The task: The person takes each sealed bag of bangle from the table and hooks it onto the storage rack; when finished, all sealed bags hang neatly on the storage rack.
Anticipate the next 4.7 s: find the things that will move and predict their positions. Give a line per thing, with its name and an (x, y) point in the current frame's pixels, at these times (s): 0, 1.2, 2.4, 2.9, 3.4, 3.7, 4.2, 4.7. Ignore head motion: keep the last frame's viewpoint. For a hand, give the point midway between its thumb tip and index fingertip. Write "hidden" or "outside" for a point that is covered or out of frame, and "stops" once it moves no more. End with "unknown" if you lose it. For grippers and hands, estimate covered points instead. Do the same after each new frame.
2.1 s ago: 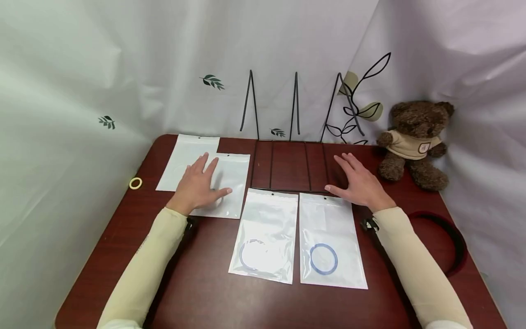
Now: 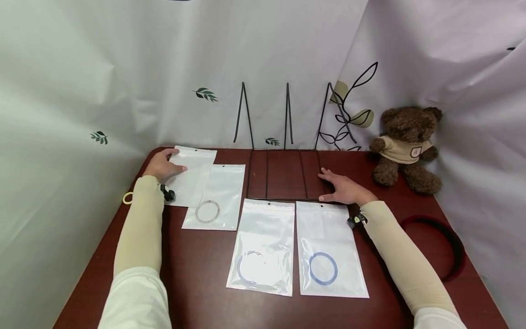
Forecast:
white sealed bag with pale bangle: (188, 177) (184, 169) (222, 173) (233, 166) (238, 145) (241, 133) (242, 124) (242, 124)
left hand: (175, 159) (164, 143) (196, 159) (208, 151) (215, 127) (219, 115) (220, 104) (210, 116)

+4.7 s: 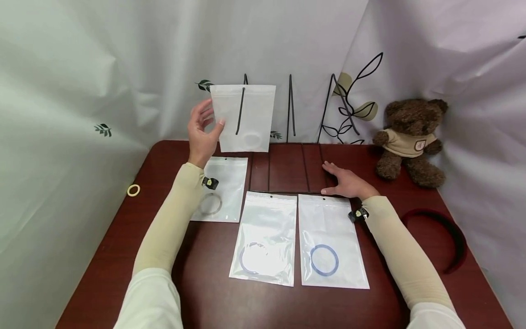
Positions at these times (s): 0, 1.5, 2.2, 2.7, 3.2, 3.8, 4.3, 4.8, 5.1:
white sealed bag with gray-brown bangle: (221, 190) (218, 191) (211, 188) (207, 183) (218, 171) (236, 162) (240, 158) (243, 140) (246, 134)
left hand: (213, 109) (206, 172) (195, 169) (186, 163) (198, 161) (216, 149) (220, 141) (224, 124) (226, 116)

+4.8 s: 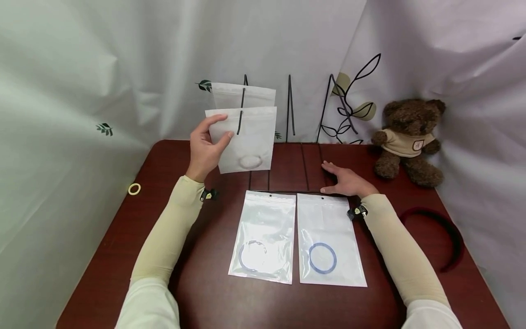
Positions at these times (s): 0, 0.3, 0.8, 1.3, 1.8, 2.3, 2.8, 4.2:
white sealed bag with lavender bangle: (264, 236) (264, 236) (264, 236) (264, 236) (264, 236) (264, 236) (264, 236) (279, 228)
left hand: (224, 123) (226, 115) (224, 114) (208, 123) (231, 157) (246, 176) (247, 180) (245, 182)

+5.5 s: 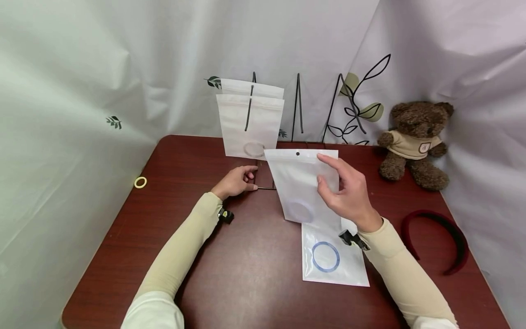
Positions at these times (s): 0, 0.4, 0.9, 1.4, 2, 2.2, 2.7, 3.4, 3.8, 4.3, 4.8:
white sealed bag with lavender bangle: (304, 187) (306, 171) (303, 159) (300, 145) (300, 135) (300, 132) stops
right hand: (318, 166) (324, 150) (321, 140) (317, 127) (316, 115) (316, 111) (317, 107) (329, 123) (329, 148) (335, 179) (338, 201)

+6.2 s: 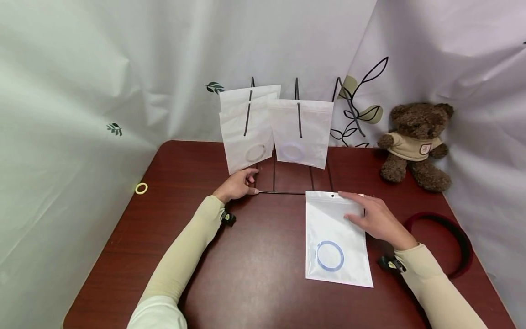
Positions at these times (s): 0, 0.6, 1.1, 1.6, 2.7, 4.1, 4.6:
white sealed bag with blue bangle: (337, 238) (340, 232) (341, 223) (348, 209) (359, 170) (343, 138) (341, 130)
right hand: (342, 207) (347, 200) (354, 194) (365, 181) (382, 138) (362, 104) (359, 96)

